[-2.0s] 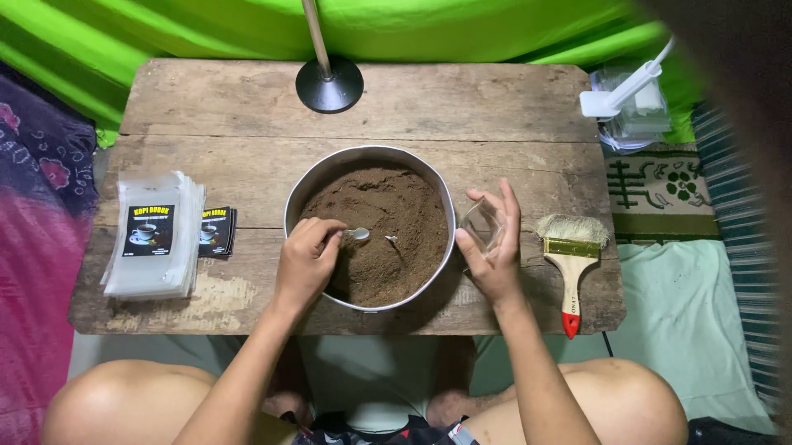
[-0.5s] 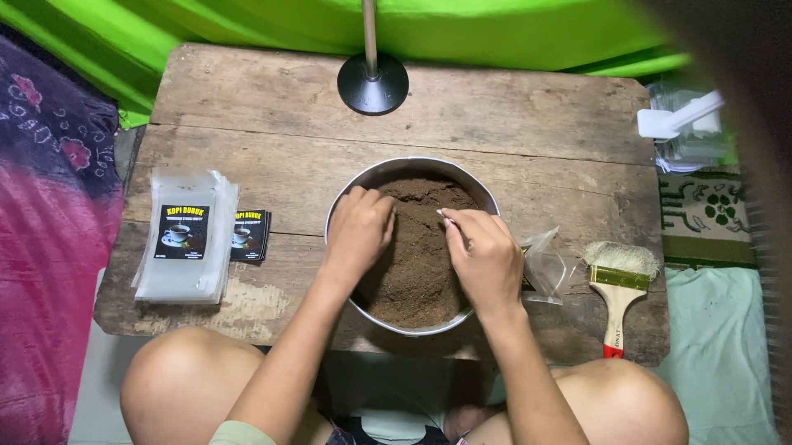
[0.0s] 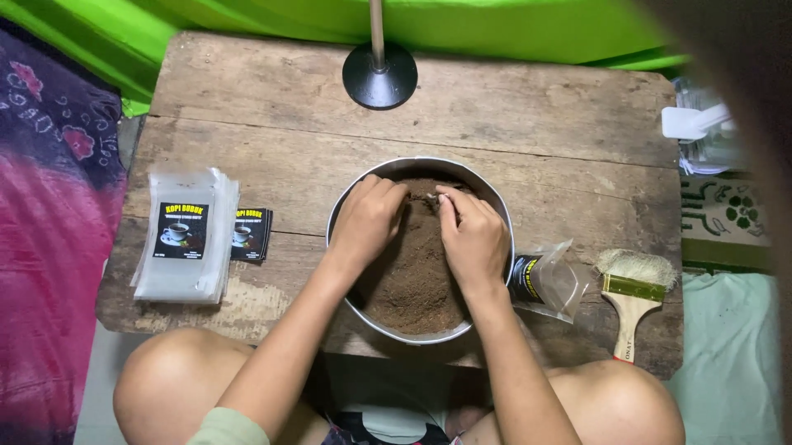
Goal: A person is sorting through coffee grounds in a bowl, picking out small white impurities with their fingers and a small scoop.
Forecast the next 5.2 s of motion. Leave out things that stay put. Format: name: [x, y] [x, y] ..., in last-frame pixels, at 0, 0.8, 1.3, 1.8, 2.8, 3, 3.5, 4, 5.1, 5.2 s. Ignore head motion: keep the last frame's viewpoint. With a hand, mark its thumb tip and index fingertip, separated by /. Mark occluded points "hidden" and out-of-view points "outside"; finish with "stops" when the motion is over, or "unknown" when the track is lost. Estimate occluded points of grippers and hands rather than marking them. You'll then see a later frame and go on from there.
small metal scoop: hidden [401, 273] hidden hidden [389, 253] [385, 256] [395, 252] [405, 248] [412, 246] [409, 240]
thin metal spoon: [432, 198] [433, 276] [436, 271] [439, 237] [438, 267] [437, 280] [429, 261] [431, 236] [441, 222] [440, 225]
left hand: [404, 198]/[407, 192] [394, 273]/[399, 269] [399, 275]/[404, 277] [399, 245]/[406, 244] [384, 252]/[387, 248] [377, 258]/[382, 252] [391, 264]/[386, 270] [403, 250]/[400, 256] [406, 250]/[403, 251] [412, 256]/[409, 259]
right hand: [447, 202]/[438, 191] [444, 289]/[435, 281] [441, 280]/[431, 271] [447, 244]/[438, 234] [447, 269]/[442, 265] [446, 273]/[442, 273] [438, 255]/[432, 247] [441, 236]/[435, 230] [446, 230]/[439, 222] [444, 229]/[437, 222]

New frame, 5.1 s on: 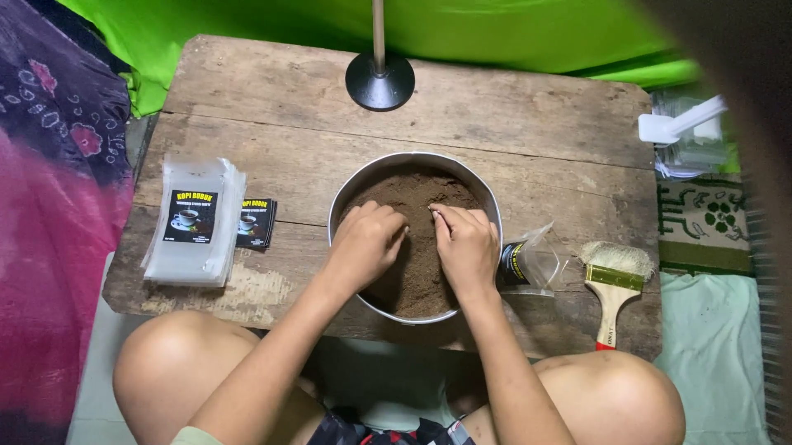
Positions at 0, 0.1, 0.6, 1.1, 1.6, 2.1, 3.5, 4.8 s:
small metal scoop: [406, 230] [404, 225] [393, 199] hidden hidden hidden [407, 213] hidden
thin metal spoon: [433, 210] [433, 213] [434, 185] [436, 209] [429, 237] [422, 231] [428, 215] [426, 236]
left hand: [401, 233]/[398, 234] [406, 239]/[403, 241] [390, 200]/[391, 198] [384, 211]/[381, 215] [384, 241]/[386, 237] [399, 248]/[395, 246] [405, 214]/[408, 210] [395, 246]/[399, 249]
right hand: [438, 217]/[431, 209] [436, 216]/[429, 210] [440, 198]/[434, 188] [439, 213]/[441, 210] [437, 236]/[432, 229] [433, 236]/[423, 228] [431, 219]/[424, 214] [432, 240]/[423, 232]

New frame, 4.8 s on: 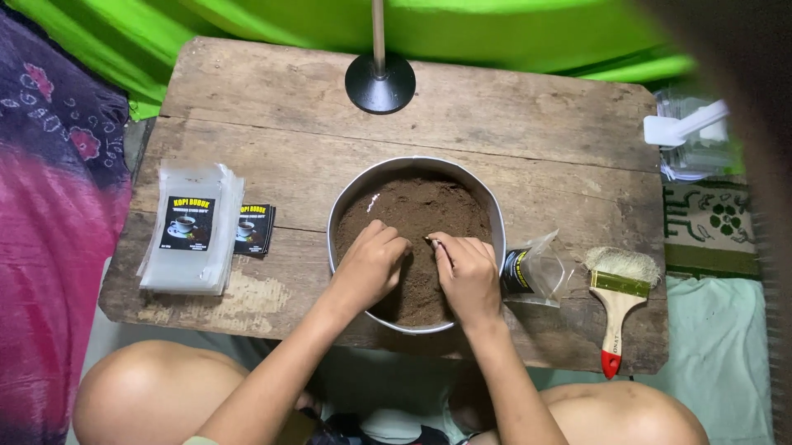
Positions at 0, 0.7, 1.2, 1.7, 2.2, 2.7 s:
thin metal spoon: [432, 241] [428, 213] [437, 220] [426, 256] [430, 259] [428, 249]
left hand: [401, 251]/[405, 254] [402, 231]/[407, 232] [402, 222]/[405, 216] [385, 270]/[389, 272] [382, 273]/[392, 273] [377, 242]/[385, 239]
right hand: [439, 245]/[429, 237] [437, 217]/[430, 210] [442, 221]/[437, 216] [435, 267]/[425, 261] [436, 272]/[426, 264] [433, 252]/[424, 244]

